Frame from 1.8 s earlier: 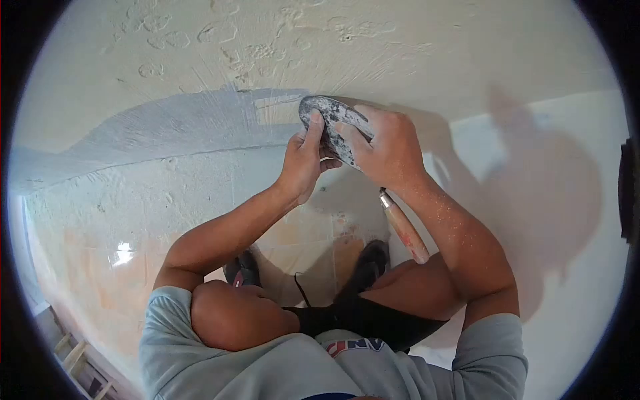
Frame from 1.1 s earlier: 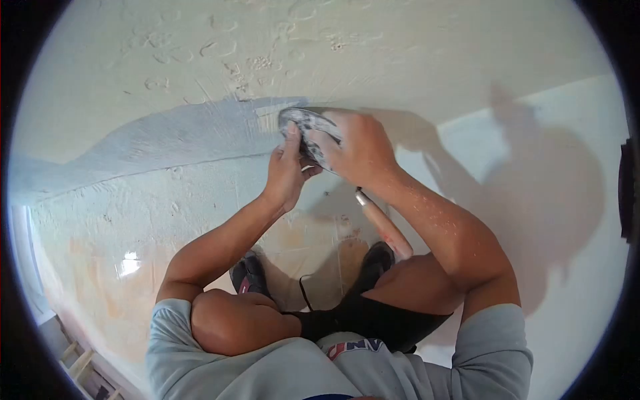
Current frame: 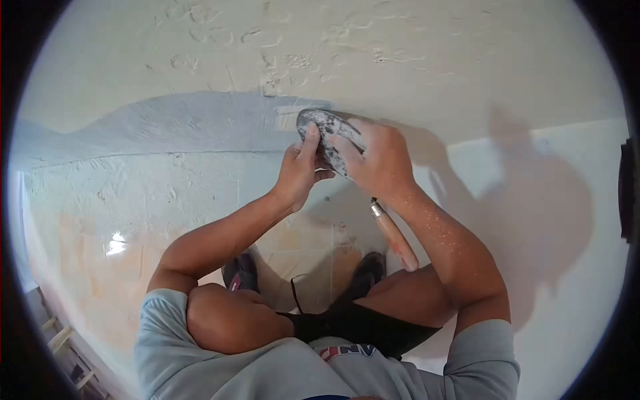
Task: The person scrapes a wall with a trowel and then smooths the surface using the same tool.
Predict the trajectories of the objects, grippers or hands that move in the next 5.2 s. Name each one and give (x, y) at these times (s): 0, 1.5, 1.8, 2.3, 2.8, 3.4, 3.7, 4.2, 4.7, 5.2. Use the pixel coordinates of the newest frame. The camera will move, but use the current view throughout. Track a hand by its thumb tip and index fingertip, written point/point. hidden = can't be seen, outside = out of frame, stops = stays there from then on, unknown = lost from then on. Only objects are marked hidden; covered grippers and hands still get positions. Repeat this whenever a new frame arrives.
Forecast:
metal trowel with wooden handle: (330, 140) (343, 131) (306, 124) (340, 129) (312, 130) (352, 124) (328, 127) (350, 124) (334, 128) (359, 121)
left hand: (312, 126)/(333, 147) (326, 113)/(348, 133) (289, 112)/(319, 129) (323, 110)/(346, 134) (291, 115)/(327, 131) (334, 102)/(360, 128) (309, 109)/(336, 132) (330, 104)/(355, 132) (315, 109)/(343, 135) (343, 102)/(364, 131)
right hand: (336, 139)/(347, 140) (354, 127)/(363, 130) (313, 122)/(325, 123) (350, 126)/(359, 128) (321, 128)/(335, 126) (360, 119)/(370, 118) (332, 122)/(346, 124) (356, 120)/(368, 121) (339, 123)/(352, 124) (364, 119)/(374, 116)

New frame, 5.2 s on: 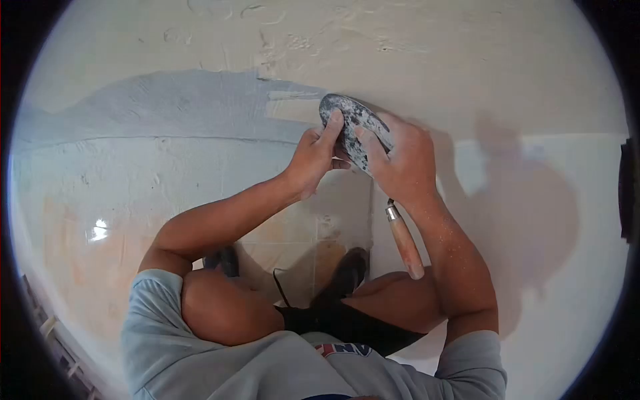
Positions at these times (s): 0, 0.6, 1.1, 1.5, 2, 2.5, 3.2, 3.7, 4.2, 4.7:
metal trowel with wooden handle: (353, 132) (322, 129) (351, 136) (317, 129) (354, 131) (277, 120) (308, 121) (329, 124) (308, 121) (349, 127)
left hand: (339, 111)/(355, 143) (306, 111)/(327, 139) (334, 115)/(353, 145) (302, 113)/(327, 141) (336, 111)/(354, 141) (261, 106)/(293, 127) (292, 106)/(320, 131) (311, 108)/(335, 134) (290, 108)/(320, 134) (330, 108)/(352, 135)
right hand: (362, 131)/(370, 129) (331, 128)/(342, 129) (364, 134)/(364, 129) (327, 129)/(333, 129) (366, 130)/(366, 124) (287, 121)/(292, 118) (321, 121)/(324, 122) (340, 124)/(343, 122) (321, 126)/(326, 126) (361, 129)/(363, 124)

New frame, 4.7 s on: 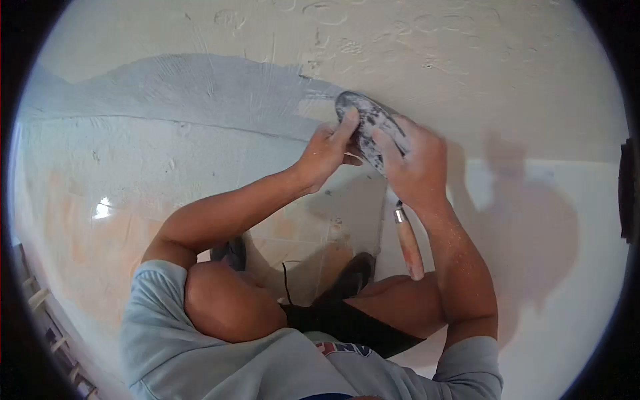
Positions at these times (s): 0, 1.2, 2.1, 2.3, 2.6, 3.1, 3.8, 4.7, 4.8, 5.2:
metal trowel with wooden handle: (368, 130) (370, 132) (374, 132) (351, 128) (368, 132) (330, 121) (352, 126) stops
left hand: (353, 112)/(369, 138) (358, 114)/(370, 143) (359, 114)/(373, 142) (339, 111)/(357, 140) (353, 114)/(368, 143) (316, 109)/(343, 134) (337, 113)/(357, 142) stops
right hand: (379, 132)/(381, 127) (384, 134)/(386, 133) (387, 133)/(389, 134) (366, 132)/(368, 122) (382, 137)/(386, 137) (345, 132)/(346, 127) (365, 131)/(367, 126) (362, 128)/(363, 118) (366, 131)/(368, 123) (365, 130)/(367, 125)

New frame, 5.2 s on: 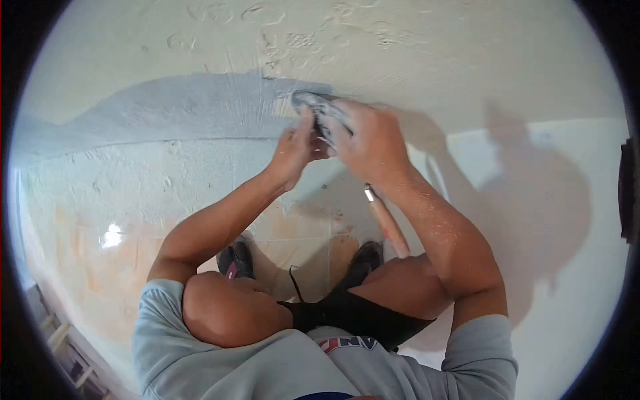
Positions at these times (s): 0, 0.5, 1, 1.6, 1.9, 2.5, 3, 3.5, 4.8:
metal trowel with wooden handle: (321, 117) (329, 121) (307, 115) (409, 155) (398, 165) (328, 177) (328, 186) (377, 181) (416, 161)
left hand: (307, 106)/(331, 131) (318, 107)/(340, 136) (293, 104)/(323, 125) (312, 105)/(316, 116) (298, 151)/(299, 157) (314, 171)/(329, 175) (312, 171)/(317, 177) (352, 171)/(353, 170) (411, 148)/(411, 151)
right hand: (334, 120)/(337, 114) (342, 121)/(343, 117) (320, 123)/(322, 119) (418, 161)/(421, 155) (410, 169)/(410, 162) (327, 171)/(333, 155) (341, 192)/(329, 188) (399, 181)/(385, 183) (430, 162)/(426, 150)

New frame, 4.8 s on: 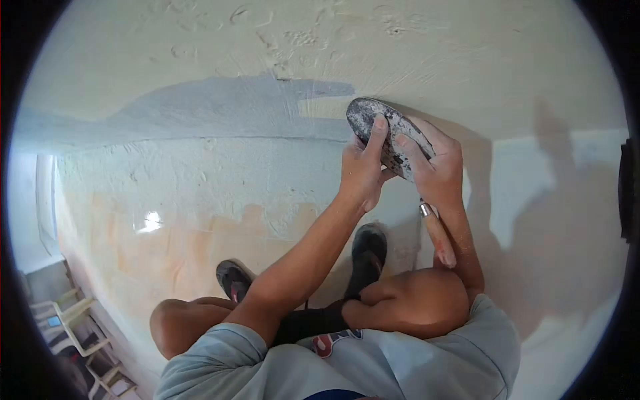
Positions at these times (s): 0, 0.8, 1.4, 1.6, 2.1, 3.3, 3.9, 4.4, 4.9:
metal trowel with wooden handle: (390, 138) (393, 139) (387, 138) (391, 139) (389, 139) (383, 143) (371, 148) (377, 152) (375, 154)
left hand: (377, 119)/(391, 127) (371, 118)/(392, 138) (373, 116)/(394, 141) (372, 116)/(392, 141) (371, 113)/(393, 132) (366, 119)/(388, 140) (356, 126)/(374, 147) (363, 131)/(377, 150) (360, 131)/(375, 154)
right hand: (405, 137)/(402, 120) (407, 134)/(402, 122) (403, 134)/(396, 113) (403, 132)/(396, 114) (402, 132)/(395, 112) (389, 133)/(383, 119) (384, 135)/(380, 121) (385, 139)/(383, 124) (389, 143)/(385, 127)

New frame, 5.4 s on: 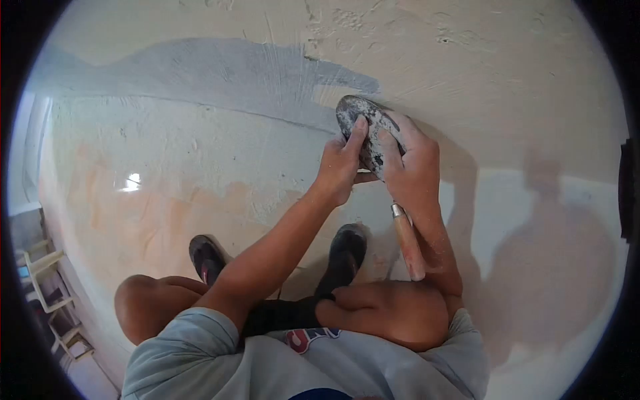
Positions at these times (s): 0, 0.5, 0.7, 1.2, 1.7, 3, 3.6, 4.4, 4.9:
metal trowel with wooden handle: (372, 138) (386, 143) (379, 140) (378, 139) (399, 144) (375, 135) (366, 137) (393, 140) (334, 126)
left hand: (363, 118)/(377, 142) (375, 119)/(385, 142) (369, 120)/(380, 143) (368, 117)/(382, 142) (390, 120)/(399, 144) (363, 114)/(380, 141) (356, 113)/(370, 140) (385, 113)/(400, 139) (325, 109)/(344, 134)
right hand: (392, 131)/(388, 115) (399, 133)/(400, 115) (391, 135)/(393, 118) (392, 134)/(392, 114) (416, 133)/(409, 107) (382, 119)/(369, 111) (379, 127)/(367, 118) (412, 131)/(401, 121) (344, 118)/(334, 112)

